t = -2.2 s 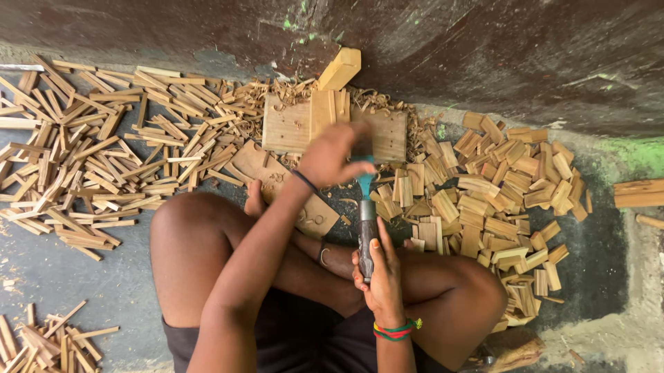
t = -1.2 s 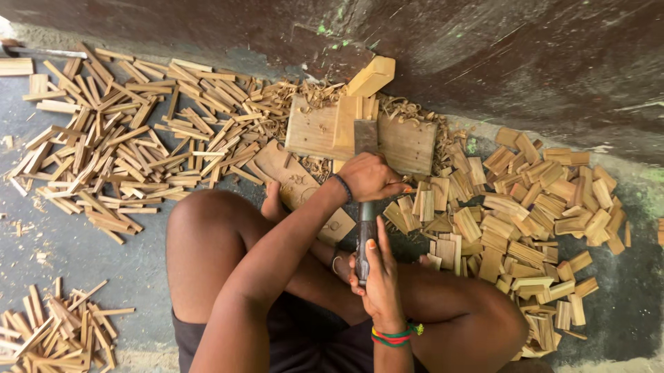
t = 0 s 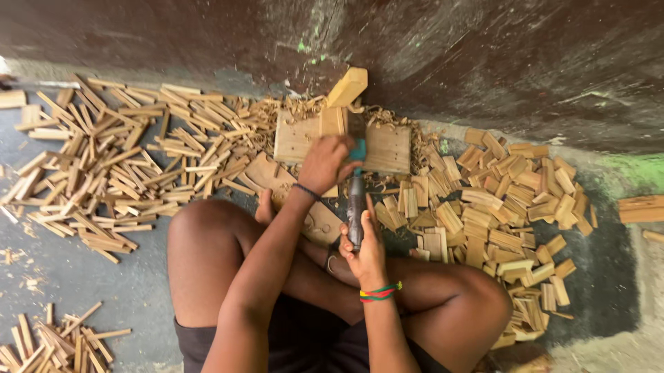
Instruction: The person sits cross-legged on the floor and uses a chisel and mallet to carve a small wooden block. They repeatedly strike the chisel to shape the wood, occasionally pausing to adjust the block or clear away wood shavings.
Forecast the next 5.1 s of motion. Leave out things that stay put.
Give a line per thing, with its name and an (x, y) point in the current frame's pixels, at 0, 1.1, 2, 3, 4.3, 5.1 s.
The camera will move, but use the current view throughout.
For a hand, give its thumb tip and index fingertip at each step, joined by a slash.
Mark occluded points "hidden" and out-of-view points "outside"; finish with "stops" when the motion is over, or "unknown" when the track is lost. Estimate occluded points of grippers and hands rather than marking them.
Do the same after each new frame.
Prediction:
wide chisel with teal blade and dark handle: (357, 178) (368, 213) (389, 225) (406, 226) (404, 217) (402, 218)
left hand: (358, 166)/(351, 148) (350, 152)/(344, 129) (341, 157)/(334, 127) (347, 144)/(332, 122) (348, 147)/(334, 128) (337, 143)/(341, 129)
right hand: (369, 214)/(366, 195) (373, 246)/(377, 228) (407, 264)/(394, 248) (403, 264)/(415, 245) (395, 256)/(413, 237) (392, 259)/(412, 240)

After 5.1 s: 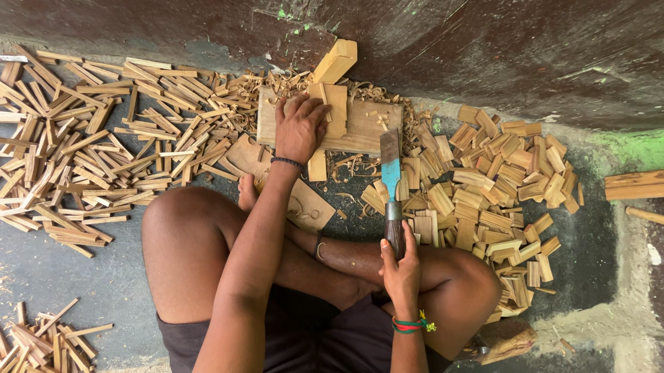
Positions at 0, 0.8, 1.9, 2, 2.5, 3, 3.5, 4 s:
wide chisel with teal blade and dark handle: (392, 200) (393, 201) (361, 204) (357, 205) (348, 203) (343, 203) (339, 198) (341, 170)
left hand: (324, 122)/(328, 106) (329, 125)/(328, 109) (390, 190)/(386, 163) (392, 193)/(382, 179) (383, 184)/(368, 178) (376, 177)/(360, 177) (377, 170)/(358, 174) (381, 140)/(363, 146)
right hand: (382, 242)/(403, 221) (382, 242)/(402, 223) (367, 248)/(372, 224) (364, 251)/(369, 227) (362, 245)/(359, 224) (355, 244)/(351, 224) (344, 233)/(344, 212) (347, 203)/(346, 185)

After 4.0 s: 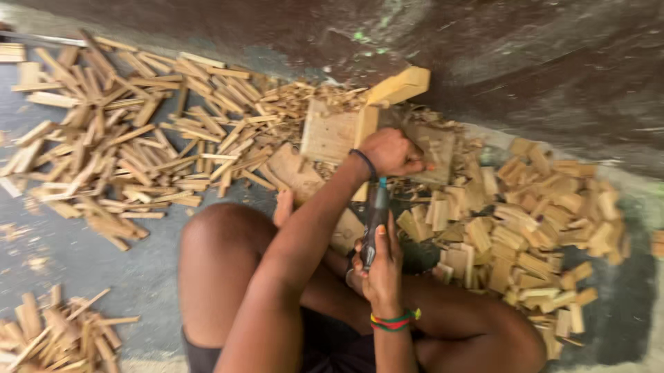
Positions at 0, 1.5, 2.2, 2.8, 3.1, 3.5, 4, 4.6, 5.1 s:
wide chisel with teal blade and dark handle: (381, 189) (417, 223) (412, 224) (414, 221) (400, 221) (395, 224) (386, 223) (374, 216) (374, 189)
left hand: (427, 163)/(405, 165) (388, 151)/(380, 116) (377, 150)/(374, 123) (375, 141)/(365, 118) (386, 153)/(376, 114) (428, 207)/(417, 194) (415, 200)/(401, 196) (406, 192)/(391, 189) (407, 168)/(391, 163)
right hand: (384, 225)/(383, 205) (420, 266)/(418, 241) (412, 264)/(422, 244) (415, 264)/(421, 243) (409, 266)/(408, 243) (413, 271)/(404, 244) (406, 267)/(396, 242) (385, 258)/(381, 234) (381, 228)/(377, 208)

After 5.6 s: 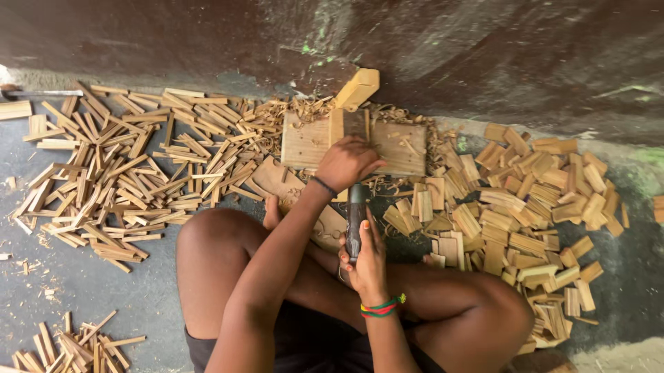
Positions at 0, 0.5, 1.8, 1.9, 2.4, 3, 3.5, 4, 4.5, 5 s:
wide chisel with teal blade and dark handle: (356, 186) (431, 201) (390, 209) (387, 209) (384, 215) (370, 224) (370, 225) (365, 223) (360, 218) (359, 203)
left hand: (383, 164)/(372, 161) (351, 153)/(344, 125) (348, 147)/(349, 134) (349, 147)/(349, 133) (357, 155)/(339, 108) (404, 207)/(391, 199) (405, 208)/(389, 201) (398, 198)/(377, 196) (393, 195)/(375, 194) (393, 181)/(372, 179)
right hand: (367, 222)/(361, 204) (433, 238)/(419, 234) (396, 248)/(394, 228) (393, 249)/(391, 229) (391, 258)/(392, 236) (386, 263)/(378, 240) unknown

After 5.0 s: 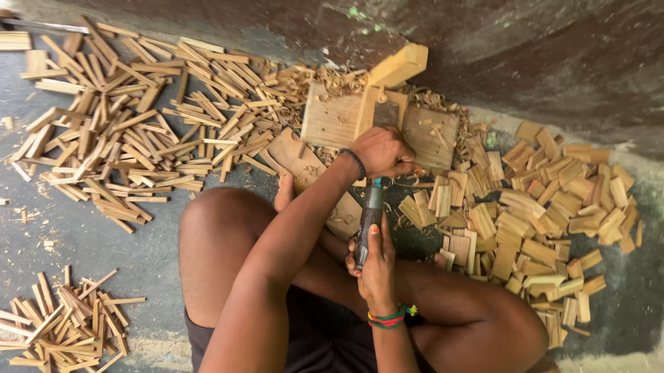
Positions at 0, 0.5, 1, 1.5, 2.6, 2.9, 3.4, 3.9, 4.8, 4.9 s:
wide chisel with teal blade and dark handle: (376, 186) (380, 186) (379, 172) (416, 179) (388, 185) (381, 169) (451, 186) (401, 204) (395, 208) (394, 207)
left hand: (415, 168)/(393, 163) (418, 169)/(400, 166) (417, 150)/(408, 149) (457, 171)/(444, 162) (426, 160)/(403, 160) (416, 149)/(405, 150) (379, 149)/(382, 116) (374, 138)/(377, 105) (434, 192)/(426, 178) (432, 188)/(417, 182)
right hand: (375, 226)/(376, 205) (382, 225)/(379, 207) (378, 206)/(377, 191) (420, 218)/(401, 216) (392, 219)/(388, 203) (382, 202)/(378, 189) (450, 224)/(433, 221) (405, 244)/(400, 224) (413, 251)/(400, 229) (414, 250)/(399, 228)

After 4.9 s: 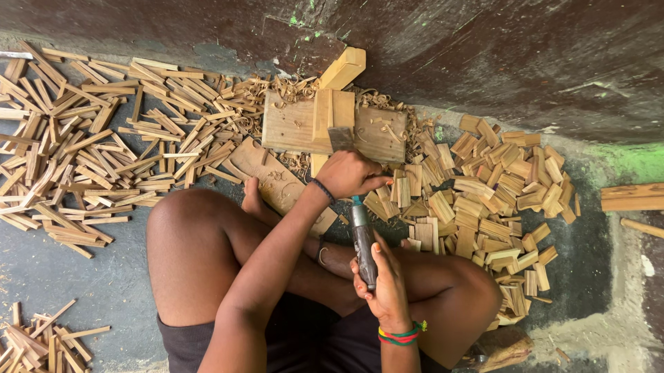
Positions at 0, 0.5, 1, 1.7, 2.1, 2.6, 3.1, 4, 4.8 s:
wide chisel with teal blade and dark handle: (357, 205) (352, 208) (345, 208) (347, 205) (346, 200) (332, 180) (366, 188) (344, 194) (388, 171)
left hand: (389, 183)/(375, 179) (383, 183)/(366, 180) (372, 177)/(352, 179) (374, 175)/(356, 176) (373, 170)/(354, 170) (363, 151)/(353, 150) (403, 176)/(388, 173) (374, 177)/(362, 177) (347, 147)/(344, 131)
right hand: (379, 242)/(364, 224) (375, 244)/(359, 229) (364, 245)/(350, 229) (366, 239)/(355, 224) (364, 234)/(354, 219) (345, 214)/(338, 202) (382, 226)/(368, 213) (355, 227)/(346, 214) (396, 209)/(381, 209)

